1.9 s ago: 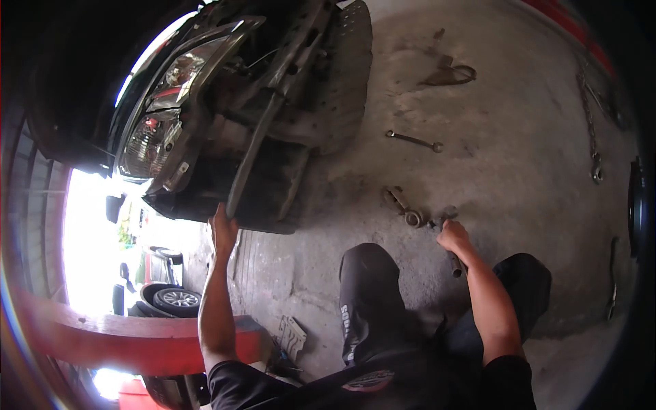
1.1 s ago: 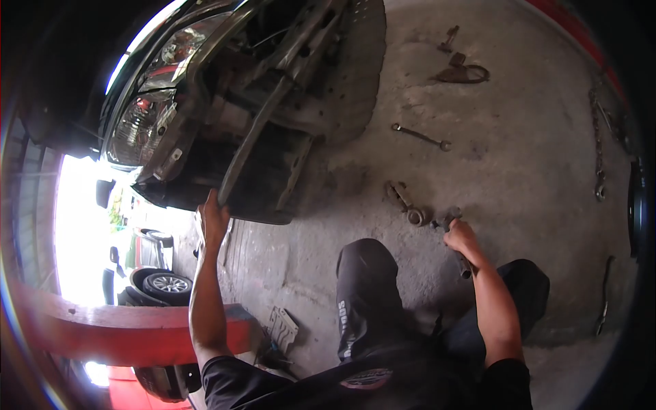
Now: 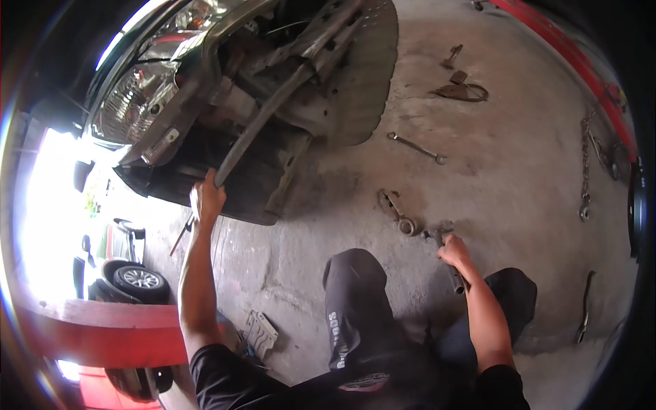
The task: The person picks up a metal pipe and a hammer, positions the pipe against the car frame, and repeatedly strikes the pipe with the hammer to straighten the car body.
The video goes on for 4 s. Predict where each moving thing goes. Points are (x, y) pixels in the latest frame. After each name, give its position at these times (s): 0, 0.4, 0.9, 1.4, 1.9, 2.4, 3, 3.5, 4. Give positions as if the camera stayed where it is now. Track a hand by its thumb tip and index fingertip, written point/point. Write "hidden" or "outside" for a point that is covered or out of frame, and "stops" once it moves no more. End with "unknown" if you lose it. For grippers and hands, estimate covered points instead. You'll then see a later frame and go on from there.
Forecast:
left hand: (220, 188)/(213, 170) (218, 196)/(213, 175) (217, 199)/(209, 175) (231, 193)/(227, 182) (235, 186)/(231, 174) (229, 180)/(226, 163) (237, 170)/(236, 155) (241, 171)/(236, 157) (220, 204)/(217, 187)

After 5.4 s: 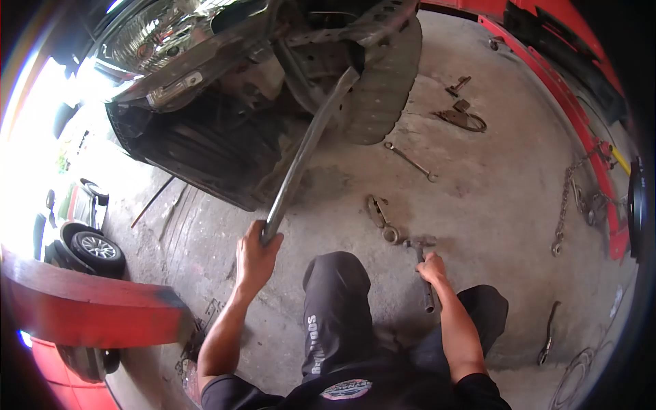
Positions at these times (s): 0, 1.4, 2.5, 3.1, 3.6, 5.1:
long metal pipe: (301, 158) (261, 119) (255, 110) (248, 115) (255, 108) (253, 100)
left hand: (278, 236)/(268, 229) (239, 151)/(224, 151) (228, 146)/(214, 142) (225, 148)/(211, 144) (225, 142)/(212, 136) (214, 135)/(205, 121)

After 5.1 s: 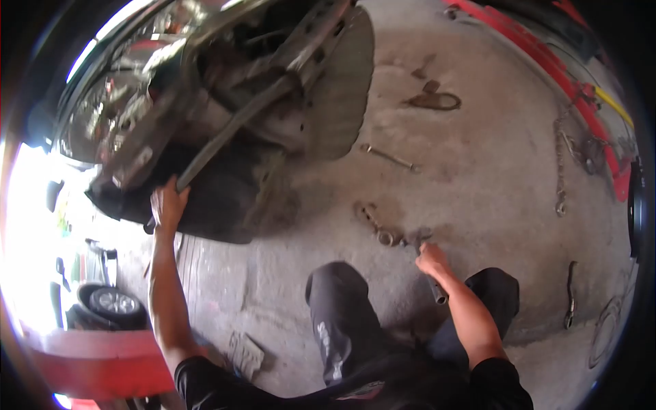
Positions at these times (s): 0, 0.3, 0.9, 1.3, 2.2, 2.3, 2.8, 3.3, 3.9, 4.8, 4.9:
long metal pipe: (213, 147) (223, 162) (219, 162) (214, 161) (211, 156) (211, 153) (210, 157) (265, 212) (254, 238) (248, 224) (236, 231)
ball-peen hammer: (429, 265) (423, 264) (431, 258) (429, 261) (429, 263) (429, 262) (431, 260) (428, 262) (423, 272) (539, 366) hidden
left hand: (186, 190)/(175, 179) (202, 204)/(191, 203) (199, 205)/(189, 204) (194, 205)/(180, 189) (188, 197)/(178, 182) (189, 195)/(178, 182) (191, 193)/(184, 183) (259, 262)/(261, 245) (251, 290)/(270, 258) (253, 327)/(277, 291) (234, 336)/(270, 296)

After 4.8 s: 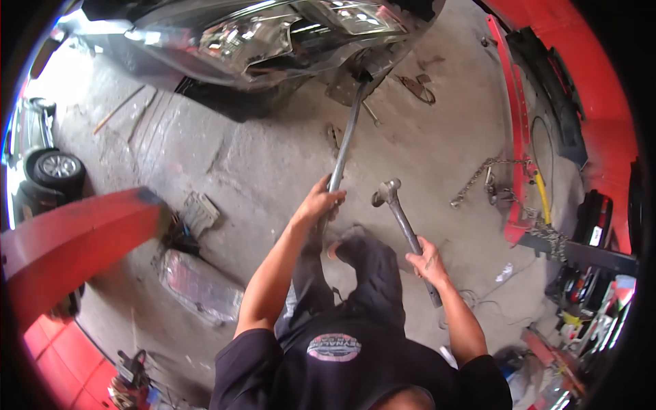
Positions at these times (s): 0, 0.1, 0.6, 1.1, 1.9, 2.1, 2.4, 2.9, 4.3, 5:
long metal pipe: (342, 156) (344, 160) (346, 152) (356, 157) (344, 159) (337, 152) (338, 150) (338, 149) (338, 151) (343, 160)
ball-peen hammer: (409, 233) (416, 235) (351, 126) (381, 118) (350, 145) (354, 143) (338, 126) (239, 124) (223, 117) (298, 162)
left hand: (345, 194)/(338, 181) (347, 196)/(341, 183) (344, 202)/(342, 188) (359, 213)/(353, 202) (342, 207)/(340, 193) (333, 199)/(328, 187) (329, 197)/(330, 185) (330, 201)/(330, 191) (327, 201)/(332, 194) (335, 213)/(333, 200)
right hand: (410, 256)/(411, 242) (420, 256)/(423, 238) (374, 149)/(369, 120) (404, 144)/(391, 120) (376, 166)/(367, 139) (380, 163)/(371, 136) (367, 140)/(345, 112) (258, 132)/(237, 109) (246, 123)/(215, 105) (311, 171)/(300, 149)

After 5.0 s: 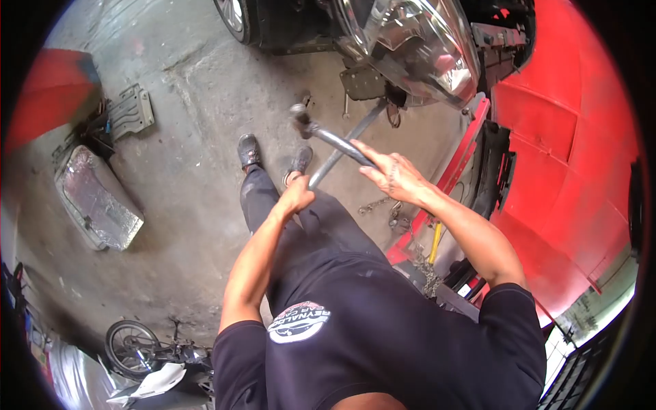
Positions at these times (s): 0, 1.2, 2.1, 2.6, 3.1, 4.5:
long metal pipe: (341, 150) (348, 143) (341, 141) (331, 136) (344, 136) (342, 119)
ball-peen hammer: (352, 152) (363, 153) (298, 31) (325, 144) (391, 133) (289, 257)
left hand: (309, 191)/(311, 177) (312, 177)/(315, 170) (314, 161)/(316, 158) (297, 165)/(301, 156) (310, 166)/(314, 159) (320, 152)/(313, 146)
right hand: (364, 170)/(357, 141) (376, 171)/(370, 144) (316, 56)/(291, 37) (333, 160)/(323, 129) (394, 142)/(390, 118) (294, 283)/(297, 268)

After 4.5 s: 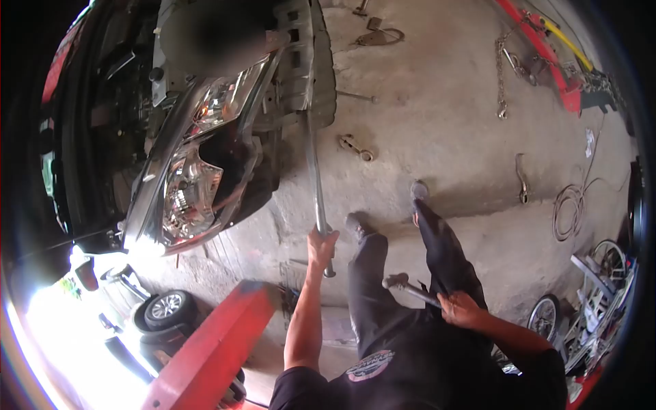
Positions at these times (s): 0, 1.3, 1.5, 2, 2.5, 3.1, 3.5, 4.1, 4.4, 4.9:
long metal pipe: (317, 190) (298, 167) (294, 171) (305, 166) (304, 171) (309, 176) (307, 171) (319, 170) (311, 178) (299, 193)
ball-peen hammer: (424, 296) (419, 254) (399, 185) (401, 142) (393, 150) (392, 148) (392, 149) (397, 147) (397, 150) (394, 155)
left hand: (336, 231)/(330, 231) (317, 203)/(310, 204) (309, 200)/(301, 199) (321, 191)/(313, 189) (320, 193)/(312, 192) (329, 201)/(325, 202) (325, 192)/(320, 193) (326, 205)/(320, 183) (310, 196)/(308, 174) (305, 206)/(297, 186)
right hand: (443, 314)/(441, 297) (429, 275)/(431, 266) (399, 193)/(403, 188) (398, 146)/(401, 140) (390, 154)/(389, 153) (388, 150)/(386, 150) (388, 151)/(387, 151) (400, 158)/(400, 148) (398, 157)/(399, 152) (394, 161)/(395, 153)

